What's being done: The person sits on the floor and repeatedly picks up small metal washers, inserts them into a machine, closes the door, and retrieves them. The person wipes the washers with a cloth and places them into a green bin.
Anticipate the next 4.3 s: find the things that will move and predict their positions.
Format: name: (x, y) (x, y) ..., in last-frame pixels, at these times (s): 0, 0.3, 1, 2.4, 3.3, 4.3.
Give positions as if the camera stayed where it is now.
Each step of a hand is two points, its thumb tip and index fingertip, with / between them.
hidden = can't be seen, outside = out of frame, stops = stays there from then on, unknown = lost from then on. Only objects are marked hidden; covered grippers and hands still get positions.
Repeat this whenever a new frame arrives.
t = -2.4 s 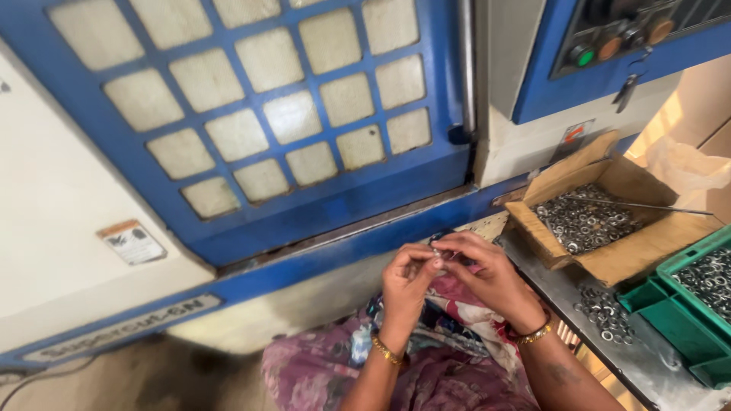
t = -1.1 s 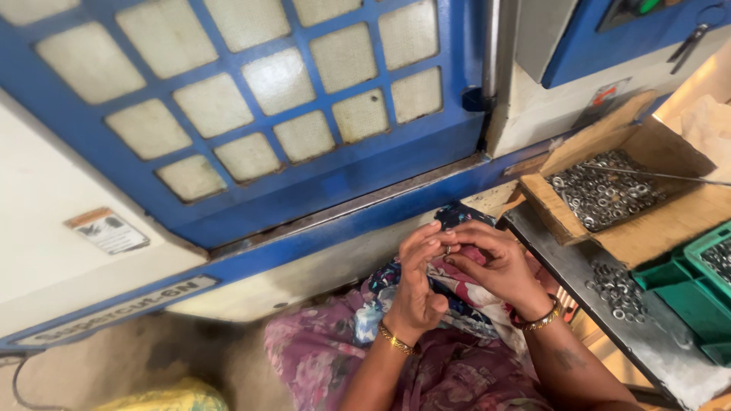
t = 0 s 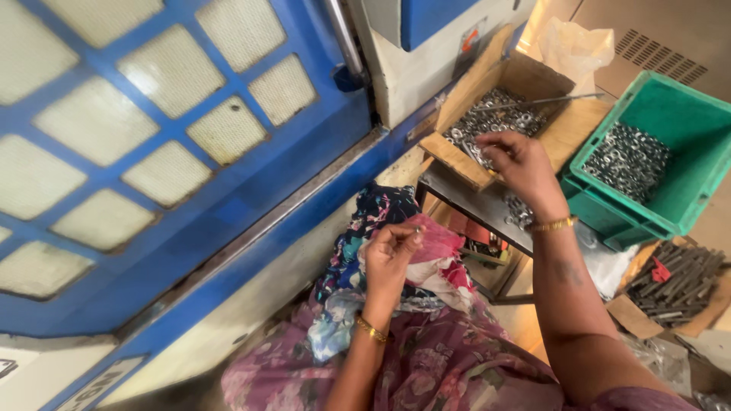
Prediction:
small shiny metal washer: (418, 231) (418, 227) (395, 226) (335, 251) (356, 232) (338, 290)
short steel gauge rod: hidden (473, 152) (494, 117) (376, 232) (348, 240) (342, 290)
left hand: (418, 238)/(417, 235) (421, 238)/(412, 227) (401, 232)/(396, 215) (338, 255)/(333, 237) (328, 257)/(311, 222) (364, 266)/(360, 260)
right hand: (488, 154)/(481, 142) (479, 152)/(479, 146) (483, 126)/(487, 117) (386, 238)/(376, 223) (354, 243)/(342, 235) (346, 310)/(321, 293)

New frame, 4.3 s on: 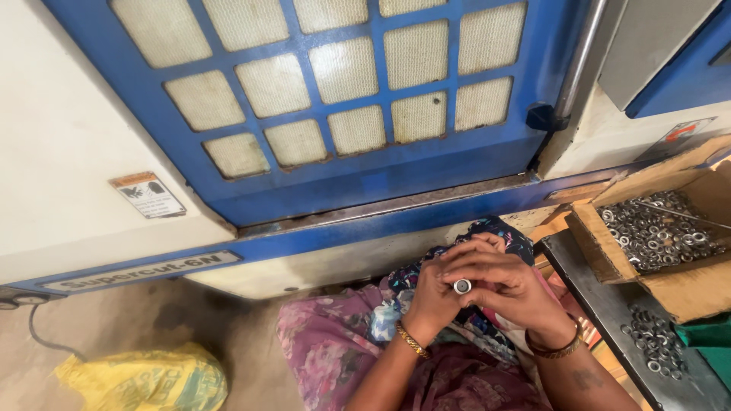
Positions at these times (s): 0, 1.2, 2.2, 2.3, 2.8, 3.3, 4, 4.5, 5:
small shiny metal washer: (463, 285) (461, 280) (455, 277) (460, 278) (454, 276) (470, 293) (456, 268) (450, 268) (469, 297)
short steel gauge rod: (460, 289) (456, 282) (450, 278) (452, 279) (450, 278) (467, 298) (450, 275) (444, 272) (467, 304)
left hand: (489, 279)/(482, 274) (475, 274)/(479, 269) (480, 274)/(466, 274) (476, 283)/(482, 267) (473, 273)/(473, 278) (496, 313)/(497, 271) (470, 276)/(470, 281) (459, 270)/(462, 274) (498, 322)/(493, 305)
right hand: (460, 307)/(447, 280) (454, 298)/(455, 259) (457, 293)/(472, 245) (462, 296)/(468, 236) (450, 288)/(470, 243) (474, 300)/(447, 268) (455, 284)/(453, 231) (449, 279)/(453, 240) (471, 305)/(451, 295)

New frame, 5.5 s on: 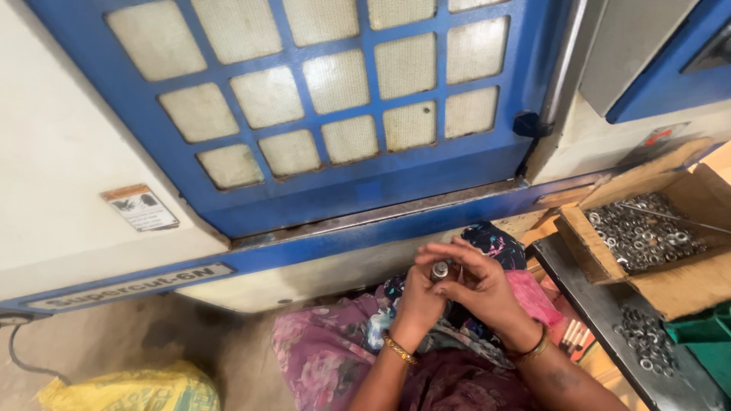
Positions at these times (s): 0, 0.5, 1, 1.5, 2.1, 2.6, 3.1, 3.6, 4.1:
small shiny metal washer: (440, 268) (438, 278) (458, 282) (452, 281) (458, 278) (462, 284) (479, 260) (464, 268) (509, 261)
short steel gauge rod: (436, 275) (431, 285) (449, 284) (445, 287) (452, 291) (456, 300) (437, 278) (423, 270) (468, 260)
left hand: (452, 274)/(459, 266) (453, 283)/(462, 267) (462, 285)/(469, 273) (469, 288)/(463, 269) (475, 306)/(481, 278) (482, 314)/(488, 271) (462, 270)/(469, 284) (459, 270)/(464, 264) (507, 266)/(504, 265)
right hand: (435, 287)/(430, 251) (442, 286)/(435, 255) (448, 302)/(446, 257) (445, 299)/(441, 262) (456, 290)/(447, 248) (461, 295)/(443, 248) (476, 268)/(482, 224) (464, 283)/(458, 238) (518, 276)/(520, 244)

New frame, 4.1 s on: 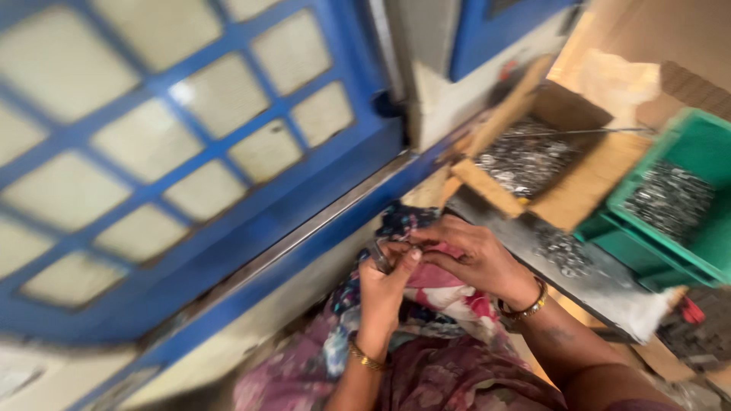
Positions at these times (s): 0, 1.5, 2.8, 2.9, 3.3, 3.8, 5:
short steel gauge rod: (380, 260) (471, 245) (524, 195) hidden hidden hidden hidden
small shiny metal washer: hidden hidden hidden hidden (530, 172) hidden (537, 260)
left hand: (417, 252)/(415, 251) (481, 257)/(482, 247) (472, 258)/(479, 248) (472, 258)/(478, 247) (476, 262)/(476, 261) (506, 273)/(506, 263) (538, 275)/(539, 254)
right hand: (427, 261)/(417, 232) (480, 247)/(466, 238) (532, 195)/(525, 187) (534, 191)/(528, 183) (538, 174)/(535, 174) (538, 246)/(532, 240) (545, 263)/(541, 259)

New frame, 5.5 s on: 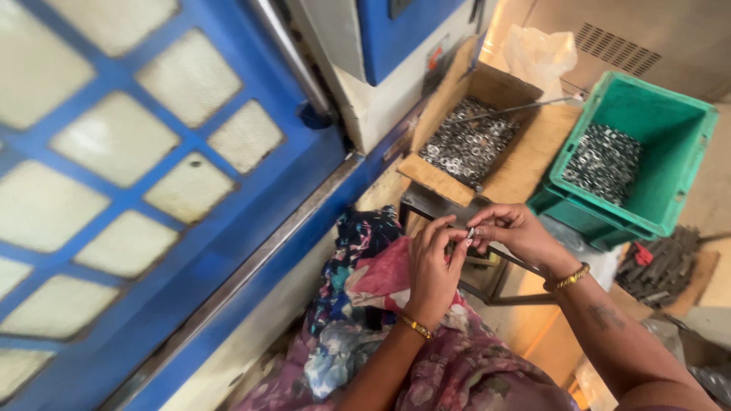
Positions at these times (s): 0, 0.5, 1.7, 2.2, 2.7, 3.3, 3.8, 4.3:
small shiny metal washer: (471, 234) (422, 226) (249, 40) (206, 35) (198, 18) (201, 26) stops
left hand: (467, 243)/(462, 234) (420, 242)/(412, 233) (191, 130)/(167, 91) (192, 116)/(161, 70) (192, 116)/(159, 70) (206, 120)/(176, 74) stops
right hand: (478, 229)/(470, 225) (434, 225)/(422, 214) (258, 46)/(250, 32) (214, 43)/(212, 32) (197, 26)/(191, 4) (205, 40)/(195, 12) (205, 36)/(198, 8) (198, 39)/(192, 10)

